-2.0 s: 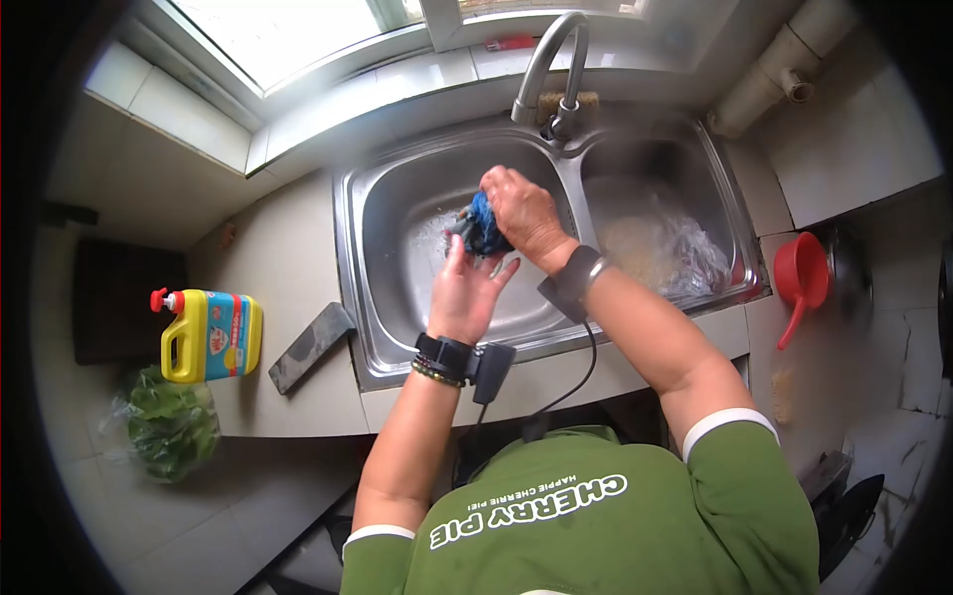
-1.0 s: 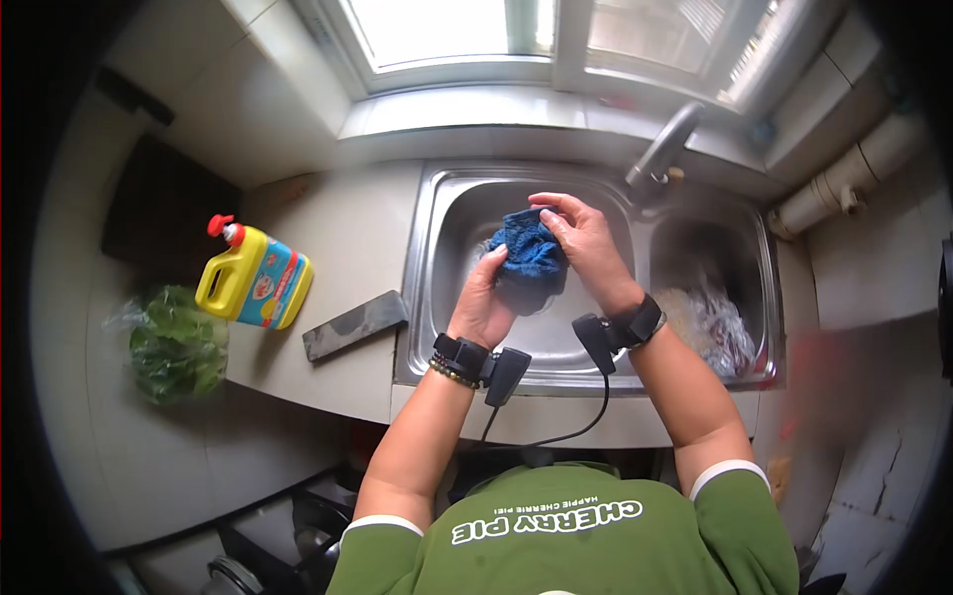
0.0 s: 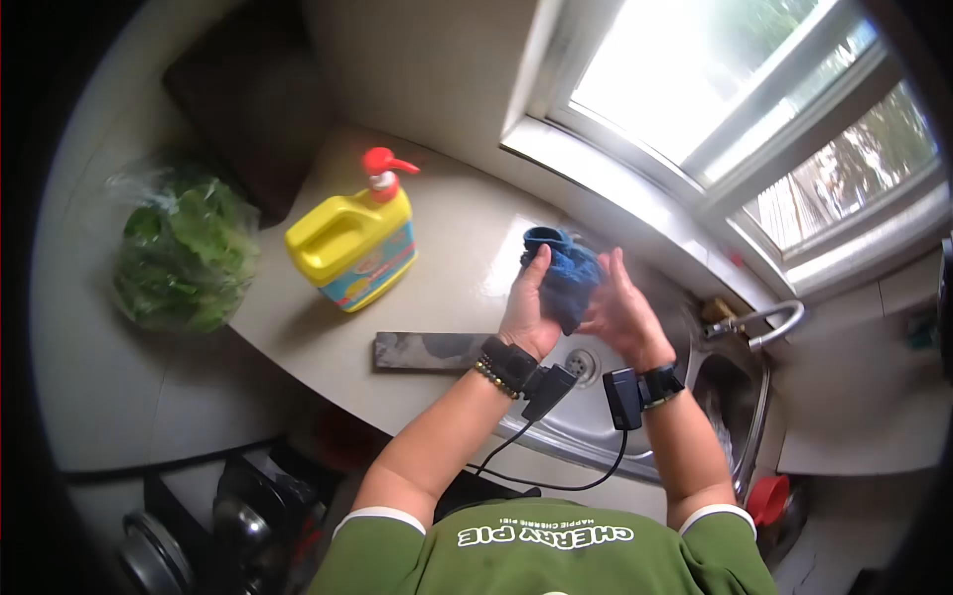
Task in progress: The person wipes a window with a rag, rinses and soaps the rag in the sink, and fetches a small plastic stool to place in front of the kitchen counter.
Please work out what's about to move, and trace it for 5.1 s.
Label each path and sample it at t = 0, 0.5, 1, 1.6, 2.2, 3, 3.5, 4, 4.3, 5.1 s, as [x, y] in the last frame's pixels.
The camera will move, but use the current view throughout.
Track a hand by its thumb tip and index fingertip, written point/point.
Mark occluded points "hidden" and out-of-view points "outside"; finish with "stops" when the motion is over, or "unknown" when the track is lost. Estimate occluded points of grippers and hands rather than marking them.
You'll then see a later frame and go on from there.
blue rag: [563, 274] [639, 338] [652, 360] [595, 326] [447, 244] [442, 232] [426, 243] [543, 306] [628, 380] [618, 458]
left hand: [541, 247]/[562, 249] [629, 319]/[645, 328] [641, 326]/[653, 336] [575, 294]/[608, 291] [413, 225]/[442, 206] [396, 211]/[425, 186] [384, 226]/[423, 200] [487, 284]/[518, 263] [572, 357]/[602, 326] [618, 468]/[639, 432]
right hand: [617, 249]/[584, 259] [636, 334]/[642, 321] [676, 328]/[669, 321] [636, 265]/[631, 246] [363, 139]/[363, 135] [377, 173]/[370, 167] [431, 118]/[432, 106] [610, 304]/[589, 299] [663, 376]/[664, 351] [638, 393]/[611, 386]

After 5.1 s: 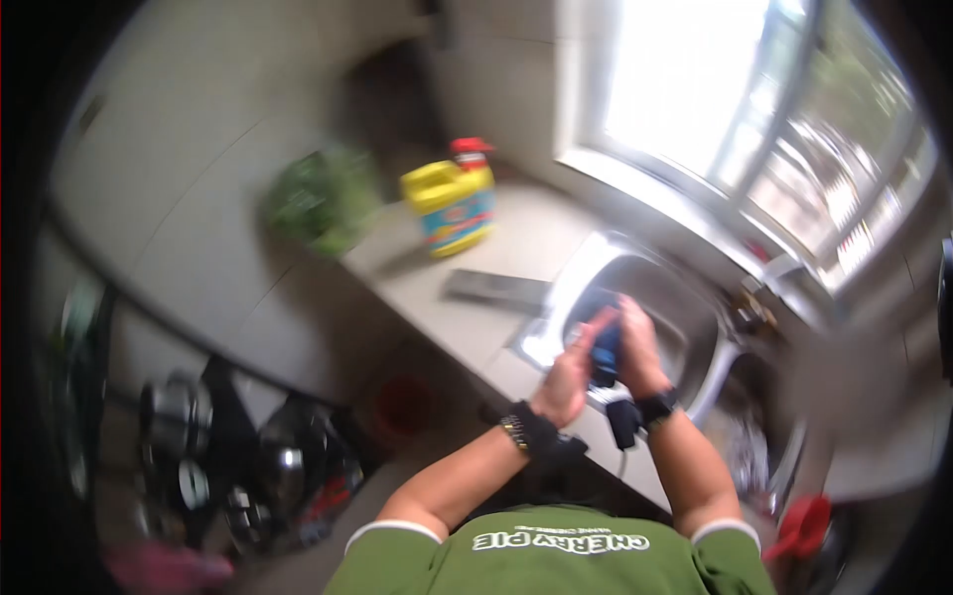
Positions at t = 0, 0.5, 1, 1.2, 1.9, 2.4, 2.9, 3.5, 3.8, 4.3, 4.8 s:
blue rag: [605, 351] [447, 409] [334, 552] [269, 575] outside hidden hidden hidden hidden hidden hidden
left hand: [586, 322]/[613, 310] [406, 392]/[440, 350] [293, 543]/[290, 502] [267, 581]/[266, 537] unknown
right hand: [626, 301]/[606, 300] [459, 432]/[440, 413] [358, 585]/[316, 549] [271, 594]/[235, 556] [304, 540]/[314, 540] outside [212, 590]/[217, 588] [184, 593]/[187, 594] outside outside unknown

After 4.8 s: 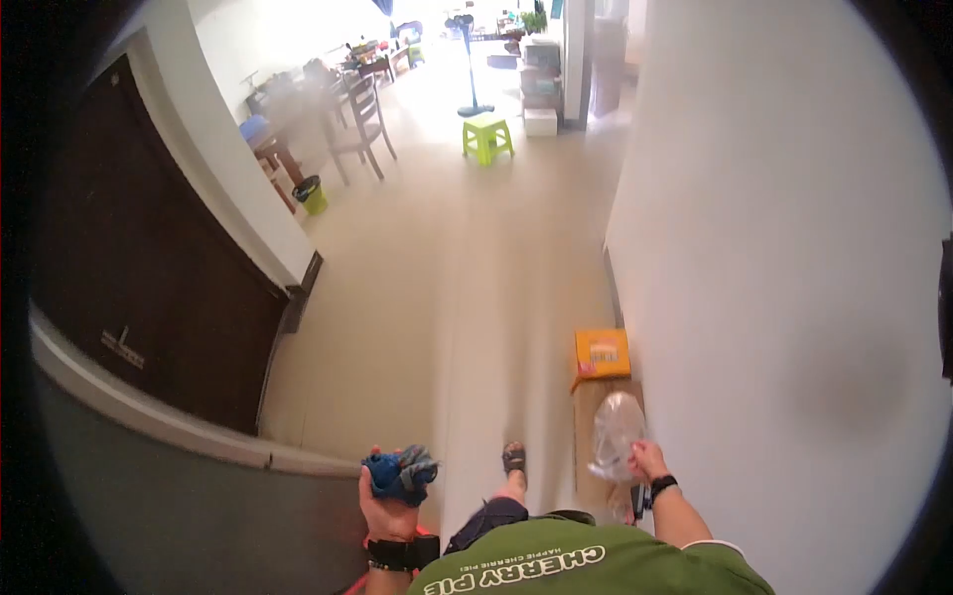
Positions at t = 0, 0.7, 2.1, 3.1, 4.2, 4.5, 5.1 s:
blue rag: [401, 473] [440, 177] [414, 84] [438, 74] [450, 77] [464, 68] [489, 68]
lime green plastic stool: [487, 137] [487, 137] [487, 137] [487, 137] [486, 126] [489, 126] [442, 172]
left hand: [362, 467]/[375, 447] [417, 166]/[429, 165] [404, 80]/[410, 81] [433, 69]/[437, 73] [449, 73]/[453, 77] [464, 63]/[467, 67] [496, 63]/[493, 66]
right hand: [632, 444]/[629, 444] [610, 312]/[607, 316] [494, 121]/[496, 124] [476, 116]/[480, 118] [488, 113]/[488, 116] [483, 110]/[483, 114] [444, 152]/[444, 156]

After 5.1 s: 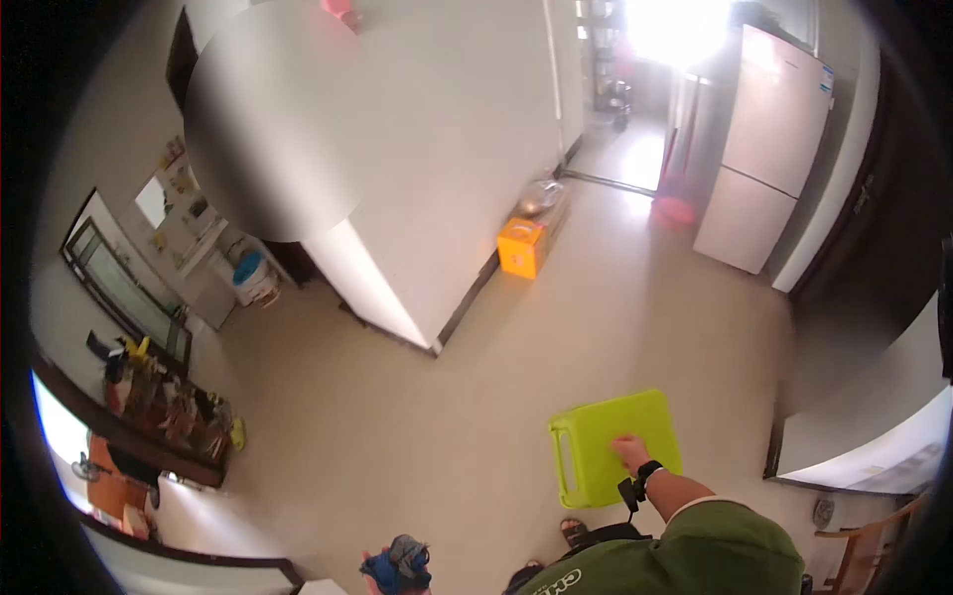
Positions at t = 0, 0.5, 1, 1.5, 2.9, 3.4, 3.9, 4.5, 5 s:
blue rag: [398, 567] [453, 335] [531, 202] [549, 142] [587, 75] [602, 69] [624, 68] [635, 62] [643, 61]
lime green plastic stool: [614, 448] [696, 415] [696, 390] [690, 286] [672, 173] [659, 170] [660, 148] [661, 126] [677, 123]
left hand: [363, 571]/[383, 561] [422, 328]/[431, 316] [512, 190]/[519, 190] [534, 134]/[542, 138] [579, 70]/[583, 73] [597, 64]/[601, 68] [620, 63]/[624, 66] [633, 58]/[637, 62] [641, 57]/[644, 61]
right hand: [611, 442]/[611, 443] [712, 422]/[711, 424] [702, 388]/[710, 395] [700, 280]/[701, 288] [670, 170]/[677, 175] [660, 162]/[666, 166] [668, 132]/[672, 134] [670, 123]/[674, 125] [680, 118]/[683, 120]

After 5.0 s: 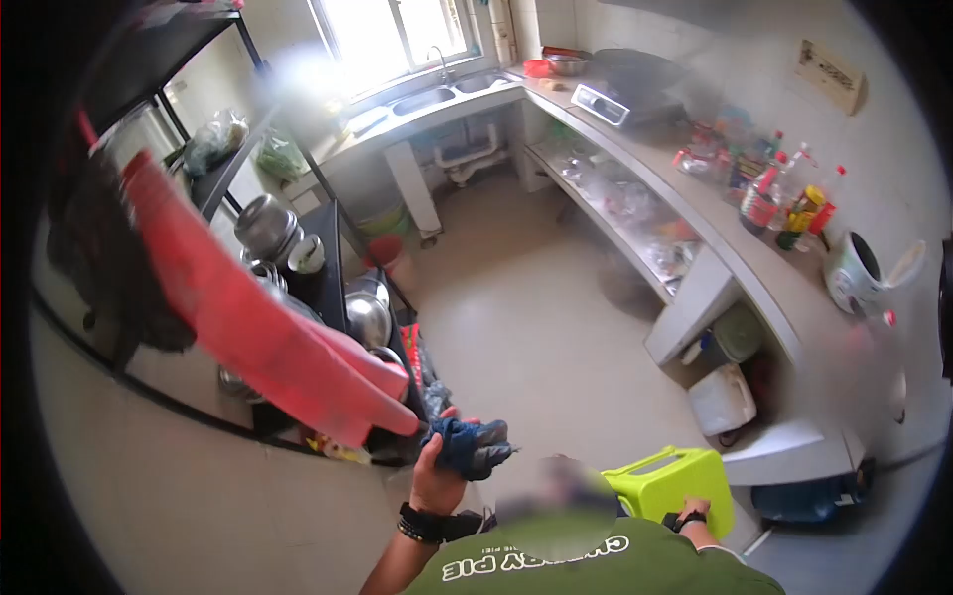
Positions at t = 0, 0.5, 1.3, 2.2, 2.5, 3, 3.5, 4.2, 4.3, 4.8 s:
blue rag: [469, 448] [426, 292] [414, 187] [406, 213] [405, 208] [404, 176] [420, 133] [475, 121] [482, 120] [486, 114]
lime green plastic stool: [670, 491] [601, 312] [500, 213] [482, 228] stops
left hand: [435, 436]/[454, 411] [398, 288]/[411, 280] [396, 186]/[405, 183] [391, 210]/[397, 216] [389, 205]/[396, 212] [397, 172]/[402, 176] [414, 126]/[422, 136] [419, 150]/[424, 154] [419, 169]/[423, 172] [434, 221]/[441, 225]
right hand: [686, 493]/[694, 491] [602, 314]/[611, 306] [499, 208]/[501, 206] [476, 222]/[477, 224] [473, 225]/[475, 227] [417, 167]/[409, 159] [425, 141]/[423, 130] [478, 117]/[478, 118] [484, 117]/[485, 116] [486, 108]/[489, 111]

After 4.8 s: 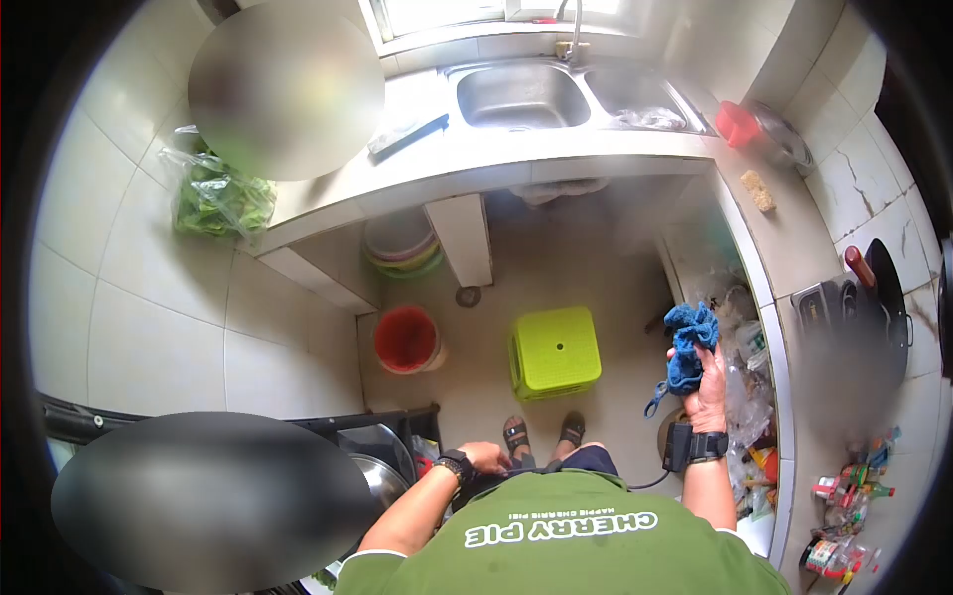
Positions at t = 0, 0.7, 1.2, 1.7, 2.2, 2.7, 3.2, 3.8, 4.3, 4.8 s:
blue rag: [688, 345] [683, 353] [676, 356] [667, 342] [693, 349] [696, 283] [671, 277] [654, 241] [655, 158] [652, 144]
left hand: [503, 473]/[510, 466] [535, 477]/[539, 471] [537, 478]/[529, 478] [525, 473]/[521, 471] [512, 475]/[504, 479] [466, 448]/[481, 450] [322, 277]/[318, 254] [422, 207]/[404, 182] stops
right hand: [697, 342]/[694, 326] [689, 351]/[690, 333] [682, 353]/[684, 336] [675, 335]/[673, 319] [701, 348]/[701, 331] [709, 282]/[708, 262] [682, 274]/[675, 262] [665, 237]/[658, 231] [662, 154]/[657, 154] [659, 138]/[654, 139]

